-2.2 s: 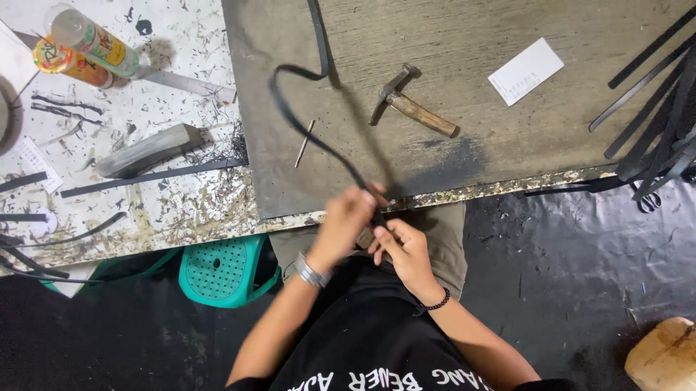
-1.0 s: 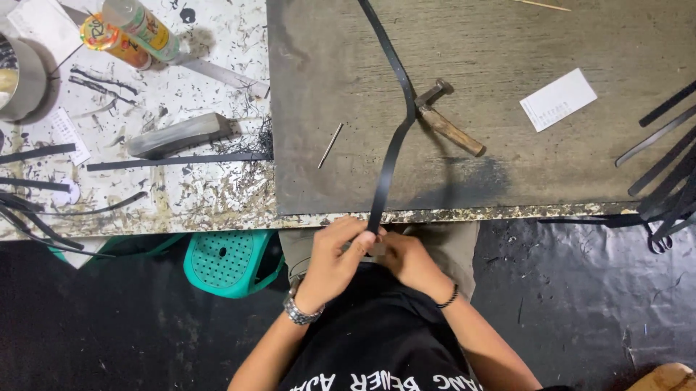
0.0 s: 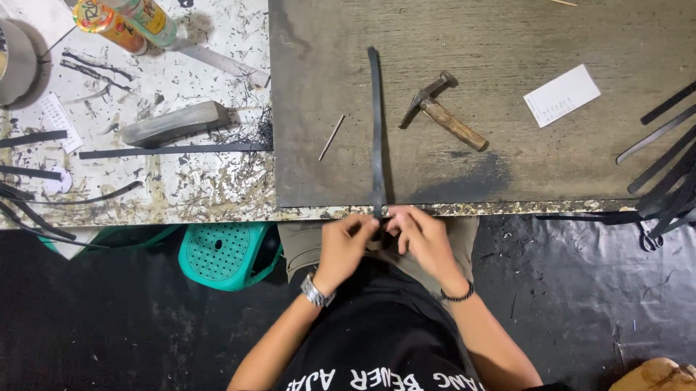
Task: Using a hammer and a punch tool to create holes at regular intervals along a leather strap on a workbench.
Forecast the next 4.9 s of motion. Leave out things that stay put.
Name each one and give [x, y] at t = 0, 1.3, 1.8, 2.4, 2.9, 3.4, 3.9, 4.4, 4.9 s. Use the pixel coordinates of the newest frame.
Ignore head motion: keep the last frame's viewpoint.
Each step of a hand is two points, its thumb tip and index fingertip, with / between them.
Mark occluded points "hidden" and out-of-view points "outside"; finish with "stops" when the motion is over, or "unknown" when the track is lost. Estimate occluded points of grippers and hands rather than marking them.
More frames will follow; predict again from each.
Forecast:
long black leather strap: [377, 163] [300, 172] [269, 161] [278, 161] [280, 160] [271, 152] [259, 155] [253, 165] [246, 162]
wooden-handled hammer: [443, 116] [443, 116] [443, 116] [441, 114] [494, 92] stops
thin metal hole punch: [332, 138] [332, 138] [399, 73] [467, 93] stops
white paper card with writing: [561, 96] [561, 96] [561, 96] [561, 96] [561, 96] [560, 117] [408, 109] [345, 83] [310, 82]
left hand: [375, 220]/[379, 222] [304, 205]/[316, 201] [278, 192]/[290, 192] [282, 191]/[291, 189] [286, 195]/[297, 192] [277, 189]/[288, 185] [265, 187]/[279, 183] [264, 195]/[275, 190] [261, 196]/[273, 191]
right hand: [401, 217]/[387, 214] [355, 143]/[347, 140] [414, 81]/[413, 79] [435, 125]/[451, 116] [489, 95]/[501, 90] [557, 123]/[569, 99] [402, 132]/[409, 124] [344, 108]/[350, 98] [322, 104]/[310, 80]

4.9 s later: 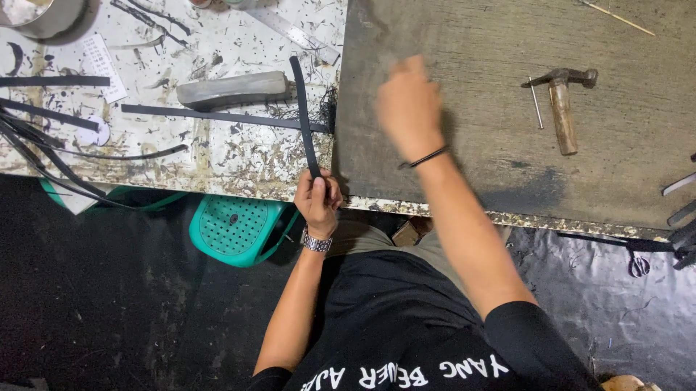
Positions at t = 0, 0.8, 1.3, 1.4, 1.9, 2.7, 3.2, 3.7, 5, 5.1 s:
long black leather strap: [308, 141] [308, 140] [300, 146] [299, 147] [307, 141] [308, 143] [338, 141] [454, 165] [440, 147] [442, 147]
thin metal hole punch: [536, 103] [536, 103] [536, 103] [536, 103] [536, 103] [536, 103] [536, 103] [536, 103] [498, 159] [487, 154]
white paper card with writing: [391, 67] [497, 143] [409, 122] [384, 123] [501, 77] [330, 137] [646, 137] [623, 132] stops
left hand: [318, 179]/[329, 175] [317, 181]/[328, 177] [314, 185]/[325, 182] [314, 185]/[326, 181] [320, 184]/[330, 183] [317, 180]/[329, 177] [346, 179]/[354, 178] [441, 197]/[452, 203] [448, 171]/[446, 121] [449, 171]/[448, 122]
right hand: [397, 93]/[387, 66] [481, 164]/[485, 169] [400, 148]/[403, 142] [376, 154]/[378, 150] [492, 104]/[492, 88] [333, 126]/[329, 125] [666, 131]/[659, 126] [546, 135]/[555, 125] [494, 151]/[488, 143] [479, 148]/[478, 143]

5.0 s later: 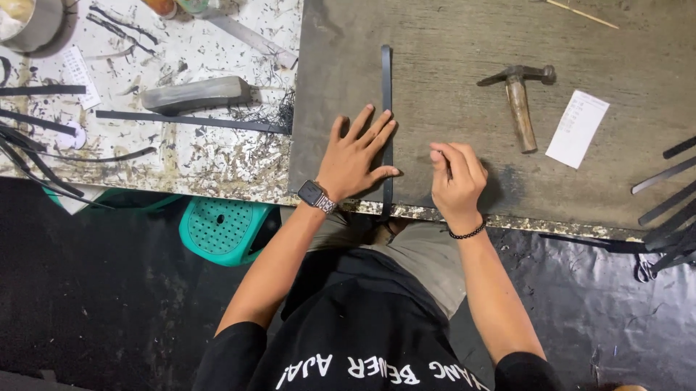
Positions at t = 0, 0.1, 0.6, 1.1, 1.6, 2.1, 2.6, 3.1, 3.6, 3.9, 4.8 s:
thin metal hole punch: [444, 157] [433, 152] [412, 112] [400, 114] [376, 99] [372, 100] [374, 94] [376, 92] [375, 90] [373, 90] [374, 102]
left hand: [400, 170]/[395, 121] [400, 170]/[397, 122] [394, 161]/[390, 124] [400, 123]/[398, 102] [373, 95]/[378, 93] [362, 89]/[362, 84] [371, 86]/[369, 78] [372, 82]/[370, 78] [370, 82]/[369, 76] [368, 80]/[366, 74] [369, 91]/[366, 84]
right hand: [435, 149]/[431, 141] [421, 146]/[422, 142] [405, 113]/[394, 108] [400, 114]/[396, 119] [395, 123]/[390, 104] [390, 148]/[394, 107] [386, 149]/[392, 99] [385, 148]/[393, 98] [385, 147]/[392, 97] [387, 153]/[392, 91] [383, 165]/[389, 96]

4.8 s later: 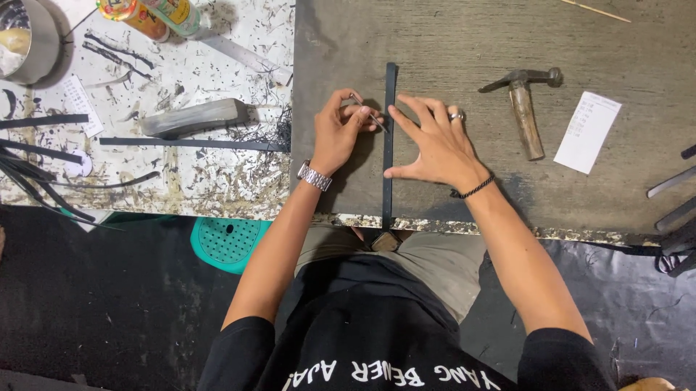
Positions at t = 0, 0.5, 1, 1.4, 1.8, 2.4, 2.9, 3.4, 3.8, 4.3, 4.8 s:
long black leather strap: [388, 152] [386, 179] [385, 179] [385, 180] [386, 180] [386, 183] [386, 183] [386, 183] [386, 183] [386, 183] [385, 173]
wooden-handled hammer: [524, 113] [524, 113] [524, 113] [524, 113] [524, 113] [522, 116] [490, 137] [422, 181] [427, 193] [464, 132] [464, 132]
thin metal hole punch: [371, 116] [365, 144] [368, 147] [371, 150] [375, 153] [382, 158] [385, 156] [384, 161] [388, 160] [388, 159] [369, 134]
left hand: [365, 106]/[362, 99] [357, 138]/[355, 131] [364, 141]/[361, 135] [371, 145]/[369, 142] [380, 154]/[381, 155] [376, 158]/[387, 160] [375, 158]/[389, 156] [375, 157]/[389, 158] [378, 157]/[391, 157] [389, 163]/[392, 160] [366, 126]/[375, 132]
right hand: [383, 180]/[386, 111] [381, 211]/[384, 143] [379, 211]/[383, 144] [379, 212]/[384, 144] [381, 213]/[385, 145] [497, 128]/[533, 110] [475, 144]/[485, 132] [418, 196]/[428, 175] [421, 204]/[429, 184] [404, 167]/[415, 137] [385, 186]/[386, 147]

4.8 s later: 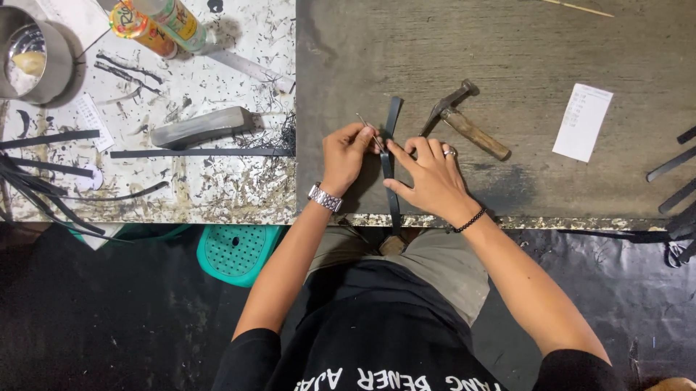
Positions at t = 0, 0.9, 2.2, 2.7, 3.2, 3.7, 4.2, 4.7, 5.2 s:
wooden-handled hammer: [463, 125] [463, 125] [464, 124] [420, 177] [443, 160] [465, 127] stops
thin metal hole punch: [371, 133] [368, 152] [382, 157] [382, 163] [386, 157] [386, 154] [359, 139] [372, 148] [375, 149]
left hand: [367, 125]/[376, 131] [372, 150]/[374, 148] [382, 163]/[383, 160] [379, 163]/[385, 163] [377, 163]/[387, 160] [382, 160]/[387, 158] [356, 135]/[362, 139] [375, 150]/[378, 147] [378, 154]/[380, 152]
right hand: [389, 183]/[388, 145] [380, 195]/[386, 147] [460, 137]/[478, 126] [427, 195]/[443, 176] [440, 179]/[447, 178] [386, 185]/[403, 159] [383, 180]/[385, 144] [380, 186]/[384, 144] [382, 186]/[383, 144]

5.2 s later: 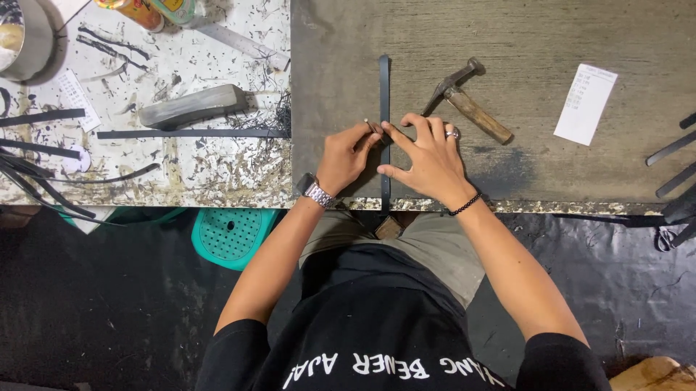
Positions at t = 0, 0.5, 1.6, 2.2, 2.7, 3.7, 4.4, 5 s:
wooden-handled hammer: [469, 105] [469, 106] [464, 113] [464, 113] [474, 110] [459, 131] [473, 107] [473, 107]
thin metal hole punch: [374, 129] [384, 133] [375, 126] [376, 126] [386, 133] [387, 136] [345, 89] [371, 133]
left hand: [377, 135]/[379, 132] [379, 139]/[384, 139] [380, 134]/[379, 137] [379, 134]/[381, 136] [376, 138]/[384, 137] [380, 141]/[387, 142] [341, 85]/[351, 95] [375, 129]/[377, 135]
right hand: [381, 169]/[383, 124] [468, 117]/[487, 108] [390, 164]/[395, 139] [390, 164]/[394, 137] [476, 116]/[483, 116] [449, 146]/[461, 142] [385, 174]/[384, 135] [383, 169]/[386, 124]

